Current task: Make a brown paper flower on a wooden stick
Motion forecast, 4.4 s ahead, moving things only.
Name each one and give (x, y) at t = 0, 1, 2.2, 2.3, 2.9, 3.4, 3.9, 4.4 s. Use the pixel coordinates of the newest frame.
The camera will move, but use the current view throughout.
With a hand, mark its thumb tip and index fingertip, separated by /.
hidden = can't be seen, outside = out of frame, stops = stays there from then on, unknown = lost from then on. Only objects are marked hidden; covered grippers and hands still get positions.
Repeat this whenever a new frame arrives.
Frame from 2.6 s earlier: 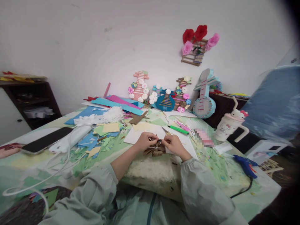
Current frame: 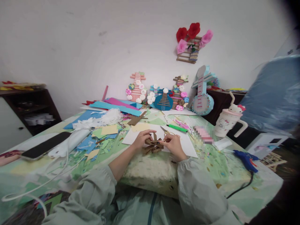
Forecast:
left hand: (151, 136)/(156, 131) (157, 141)/(156, 139) (157, 143)/(157, 141) (157, 144)/(157, 141) (157, 144)/(155, 141) (155, 141)/(157, 139) stops

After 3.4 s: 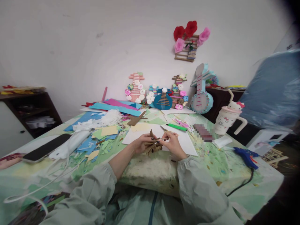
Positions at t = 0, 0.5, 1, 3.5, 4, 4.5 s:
thin wooden stick: (163, 139) (162, 139) (162, 140) (161, 134) (160, 133) (162, 135)

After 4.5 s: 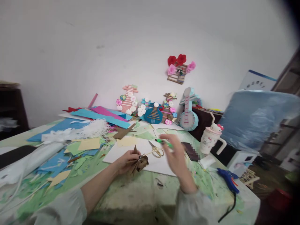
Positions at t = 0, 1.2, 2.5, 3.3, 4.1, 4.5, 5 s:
right hand: (159, 145)/(158, 139) (145, 159)/(148, 160) (144, 156)/(148, 157) (145, 154)/(147, 157) (142, 156)/(140, 152) (143, 156)/(143, 154) (145, 154)/(146, 154)

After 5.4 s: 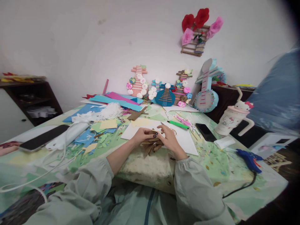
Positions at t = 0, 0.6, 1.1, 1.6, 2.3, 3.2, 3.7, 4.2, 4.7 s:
right hand: (158, 133)/(156, 129) (159, 133)/(153, 130) (159, 132)/(153, 131) (159, 132)/(158, 134) (158, 132)/(158, 135) (158, 134)/(158, 136) (158, 134)/(161, 136) (158, 134)/(160, 136) (158, 133)/(163, 136)

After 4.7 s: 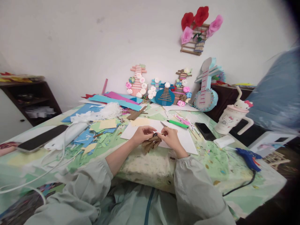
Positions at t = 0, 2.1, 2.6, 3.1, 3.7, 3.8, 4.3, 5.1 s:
brown paper flower: (152, 142) (159, 127) (153, 124) (154, 131) (151, 139) stops
thin wooden stick: (160, 133) hidden hidden (165, 128) hidden hidden hidden (161, 130)
left hand: (154, 136)/(156, 132) (154, 128)/(159, 124) (153, 126)/(155, 123) (155, 134)/(158, 131) (155, 126)/(156, 128) (155, 127)/(156, 128) (154, 131)/(154, 129) (154, 128)/(155, 127)

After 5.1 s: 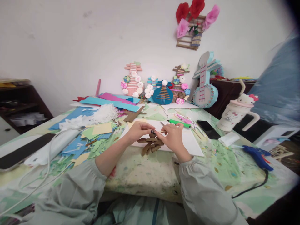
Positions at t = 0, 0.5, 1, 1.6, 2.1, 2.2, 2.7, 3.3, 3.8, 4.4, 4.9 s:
brown paper flower: (152, 142) (150, 135) (154, 128) stops
left hand: (154, 131)/(155, 130) (152, 128)/(154, 127) (152, 128)/(155, 129) (149, 129)/(151, 132) (148, 129)/(149, 131) (148, 129)/(149, 131) (149, 131)/(151, 133) (147, 132)/(149, 134) (150, 130)/(151, 132) (149, 132)/(150, 134) (150, 134)/(150, 134)

